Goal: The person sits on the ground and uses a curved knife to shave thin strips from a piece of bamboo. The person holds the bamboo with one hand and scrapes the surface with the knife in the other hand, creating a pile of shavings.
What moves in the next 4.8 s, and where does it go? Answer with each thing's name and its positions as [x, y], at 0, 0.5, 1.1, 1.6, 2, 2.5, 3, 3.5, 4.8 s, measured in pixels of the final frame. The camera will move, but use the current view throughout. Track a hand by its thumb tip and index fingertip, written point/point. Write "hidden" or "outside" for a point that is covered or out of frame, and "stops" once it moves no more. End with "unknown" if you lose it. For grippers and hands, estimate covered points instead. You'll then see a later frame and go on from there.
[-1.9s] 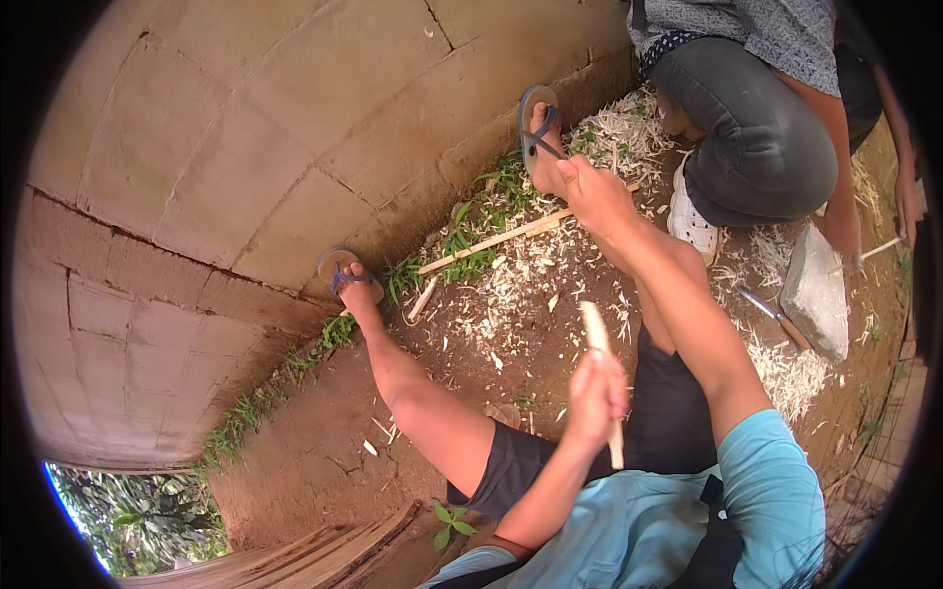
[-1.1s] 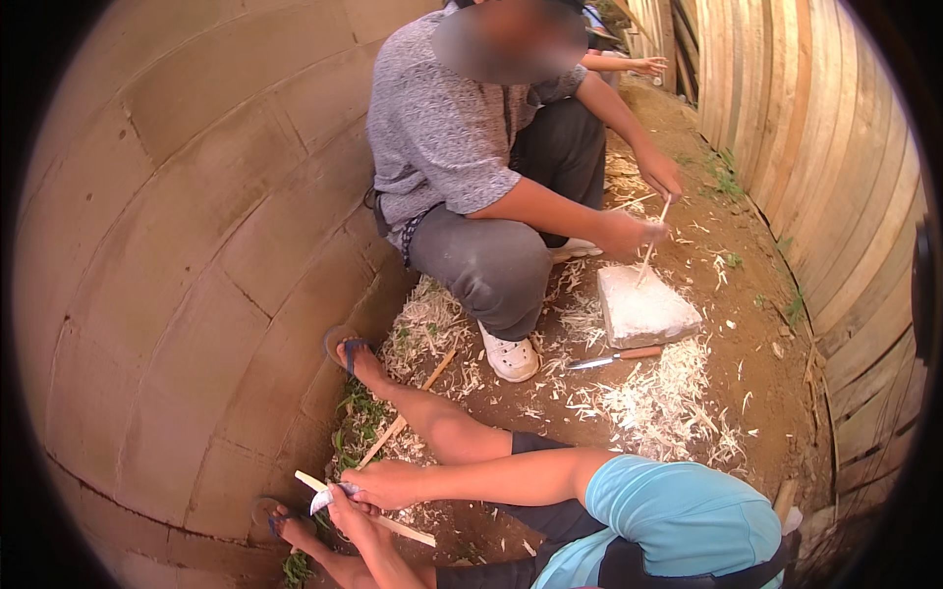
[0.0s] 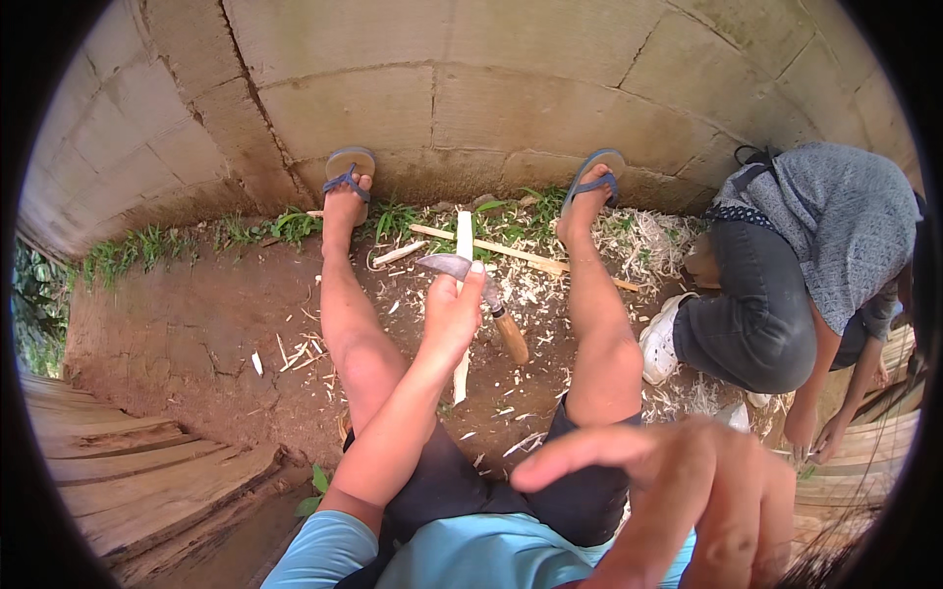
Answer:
short pale bamboo strip: [463, 306] [476, 300] [492, 309] [493, 325] [479, 328] [477, 328] [485, 337] [473, 329] [489, 339]
curved knife with wooden handle: [491, 297] [503, 284] [584, 292] [579, 294] [550, 298] [548, 292] [548, 289] [584, 279] [549, 303]
left hand: [482, 264]/[487, 283] [489, 261]/[494, 283] [504, 271]/[509, 275] [513, 291]/[513, 263] [504, 290]/[503, 258] [503, 288]/[506, 268] [503, 290]/[513, 293] [484, 277]/[506, 283] [515, 292]/[512, 305]
right hand: [661, 219]/[636, 191] [516, 306]/[523, 245] [570, 291]/[573, 292] [575, 300]/[575, 263] [554, 318]/[537, 279] [543, 312]/[532, 275] [543, 305]/[529, 275] [577, 280]/[575, 255] [549, 310]/[547, 287]

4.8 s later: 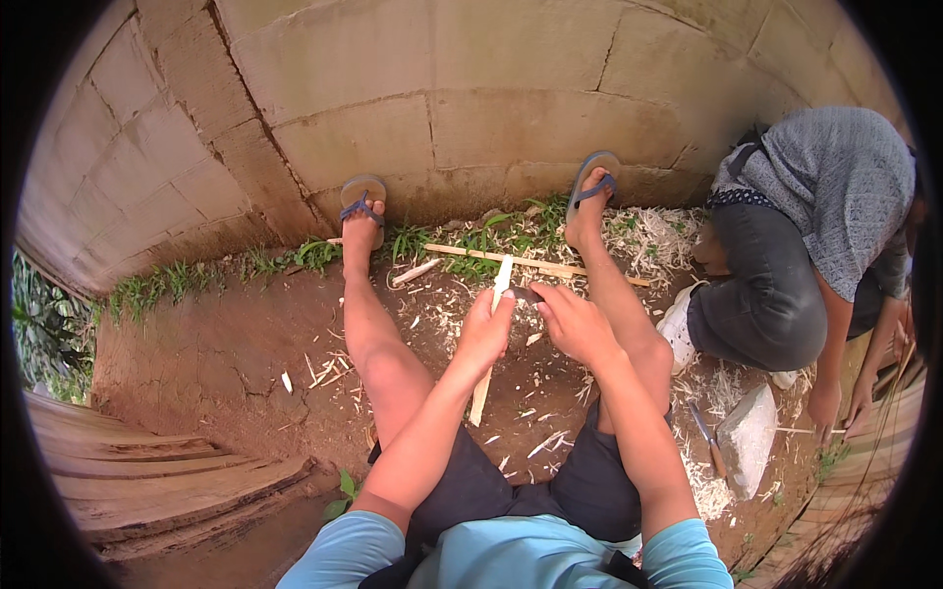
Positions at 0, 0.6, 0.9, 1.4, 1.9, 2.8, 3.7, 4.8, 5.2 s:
short pale bamboo strip: [491, 340] [496, 342] [498, 338] [498, 330] [499, 352] [492, 355] [514, 347] [515, 344] [533, 347]
curved knife with wooden handle: [542, 300] [595, 277] [580, 285] [576, 292] [561, 306] [546, 306] [551, 304] [580, 303] [584, 300]
left hand: [509, 293]/[509, 306] [510, 301]/[512, 310] [511, 300]/[516, 310] [516, 303]/[515, 301] [523, 307]/[511, 313] [517, 308]/[500, 312] [537, 299]/[534, 307] [531, 291]/[527, 295] [561, 292]/[559, 304]
right hand: [544, 307]/[538, 286] [583, 274]/[595, 257] [577, 285]/[579, 273] [570, 287]/[571, 276] [549, 307]/[549, 289] [549, 315]/[543, 295] [547, 305]/[544, 291] [572, 305]/[577, 283] [570, 295]/[572, 278]

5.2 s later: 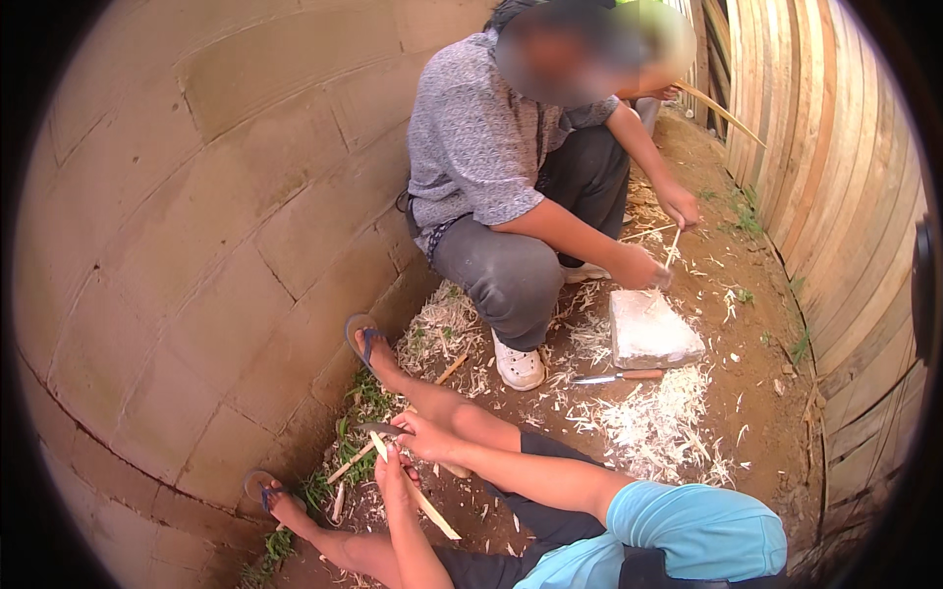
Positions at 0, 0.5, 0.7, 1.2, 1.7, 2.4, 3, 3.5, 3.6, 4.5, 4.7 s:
short pale bamboo strip: [410, 489] [392, 509] [394, 506] [368, 504] [370, 501] [391, 503] [378, 510] [369, 510] [362, 512] [368, 502] [370, 503]
curved knife with wooden handle: [407, 433] [386, 470] [396, 469] [326, 429] [355, 444] [360, 432] [364, 462] [368, 461] [368, 458] [374, 444] [374, 444]
left hand: [384, 447]/[395, 452] [365, 467]/[371, 474] [360, 469]/[366, 476] [329, 475]/[333, 479] [344, 475]/[344, 473] [364, 474]/[386, 469] [345, 485]/[353, 480] [338, 488]/[348, 483] [335, 489]/[344, 485] [342, 480]/[352, 480] [340, 480]/[351, 480]
right hand: [394, 441]/[387, 430] [385, 475]/[369, 461] [397, 480]/[378, 456] [340, 433]/[330, 422] [354, 447]/[358, 433] [361, 454]/[363, 447] [374, 468]/[364, 455] [373, 468]/[380, 454] [372, 466]/[381, 452] [373, 452]/[387, 435] [374, 451]/[388, 435]

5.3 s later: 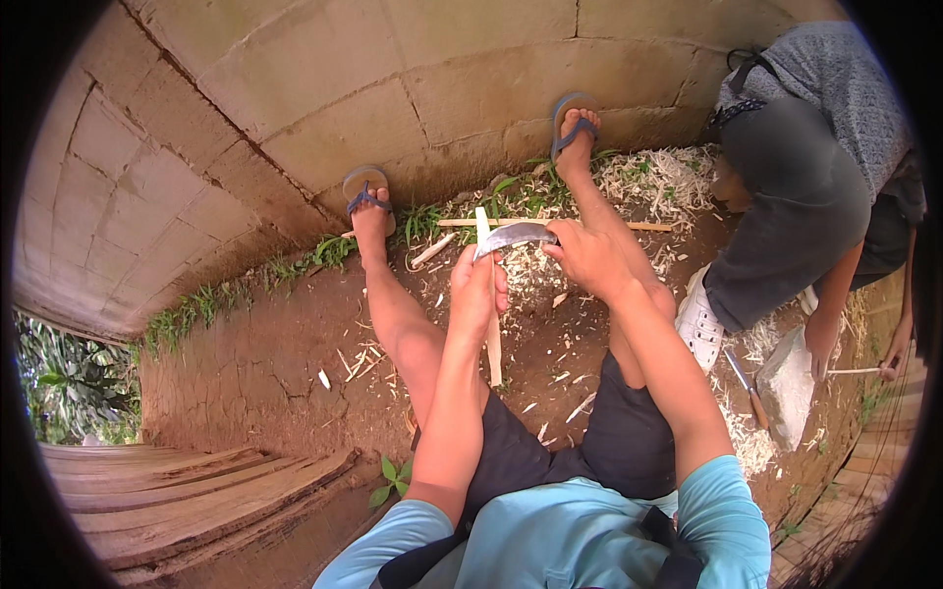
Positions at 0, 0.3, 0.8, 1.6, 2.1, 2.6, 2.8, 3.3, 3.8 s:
short pale bamboo strip: [491, 296] [483, 282] [545, 315] [493, 299] [497, 295] [493, 296] [497, 298] [494, 300] [490, 306]
curved knife with wooden handle: [548, 236] [530, 203] [592, 134] [546, 229] [549, 218] [538, 237] [547, 231] [576, 192] [544, 244]
left hand: [487, 251]/[499, 256] [464, 235]/[480, 238] [541, 272]/[553, 285] [484, 252]/[496, 262] [483, 247]/[500, 261] [480, 245]/[496, 257] [491, 251]/[505, 265] [484, 257]/[505, 264] [489, 258]/[492, 261]
right hand: [545, 247]/[564, 237] [525, 214]/[541, 200] [591, 145]/[600, 157] [536, 237]/[562, 229] [545, 225]/[565, 223] [536, 242]/[554, 245] [541, 239]/[562, 232] [576, 198]/[589, 206] [540, 250]/[560, 247]

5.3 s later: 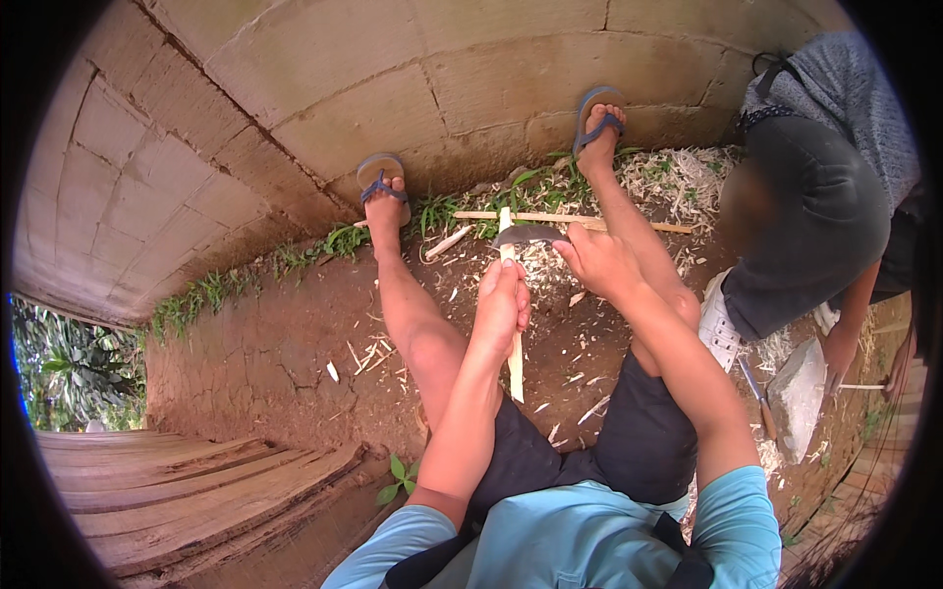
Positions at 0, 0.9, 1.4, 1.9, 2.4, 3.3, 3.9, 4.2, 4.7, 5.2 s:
short pale bamboo strip: [513, 303] [512, 331] [520, 338] [536, 324] [495, 341] [500, 345] [490, 323] [499, 318] [507, 296] [502, 300]
curved knife with wooden handle: [563, 239] [573, 256] [573, 265] [580, 241] [579, 263] [557, 270] [537, 284] [552, 308] [561, 330] [552, 320]
left hand: [509, 260]/[524, 272] [491, 282]/[518, 310] [498, 294]/[529, 319] [512, 285]/[549, 310] [458, 291]/[505, 310] [475, 294]/[498, 322] [461, 275]/[484, 282] [495, 276]/[504, 278] [517, 270]/[519, 280] [520, 270]/[523, 282]
right hand: [558, 244]/[580, 240] [566, 265]/[584, 260] [562, 269]/[587, 264] [576, 239]/[596, 245] [572, 271]/[587, 265] [551, 278]/[568, 270] [541, 295]/[549, 286] [550, 326]/[550, 317] [555, 345]/[559, 325] [553, 343]/[554, 330]

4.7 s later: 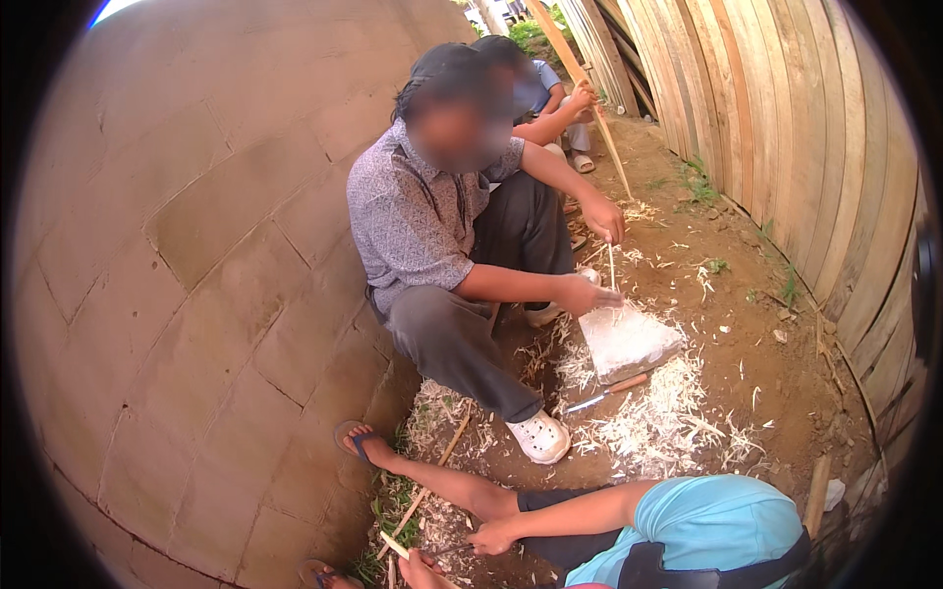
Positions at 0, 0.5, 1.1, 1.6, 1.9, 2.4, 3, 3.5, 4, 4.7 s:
short pale bamboo strip: [420, 565] [420, 570] [425, 575] [425, 571] [422, 570] [435, 579] [437, 583] [432, 582] [416, 587] [415, 576]
curved knife with wooden handle: [469, 546] [466, 547] [465, 547] [466, 546] [465, 547] [454, 533] [472, 548] [469, 543] [337, 449] [415, 526]
left hand: [406, 551]/[414, 554] [407, 550]/[417, 552] [409, 549]/[420, 552] [409, 548]/[420, 552] [408, 548]/[420, 552] [411, 552]/[424, 557] [410, 559]/[421, 560] [399, 562]/[415, 563] [382, 575]/[394, 571] [388, 563]/[401, 559]
right hand: [473, 555]/[467, 545] [480, 555]/[478, 548] [483, 553]/[476, 548] [482, 554]/[476, 549] [483, 550]/[479, 546] [457, 540]/[452, 526] [488, 547]/[491, 545] [481, 547]/[478, 542] [345, 492]/[340, 480] [419, 530]/[418, 520]

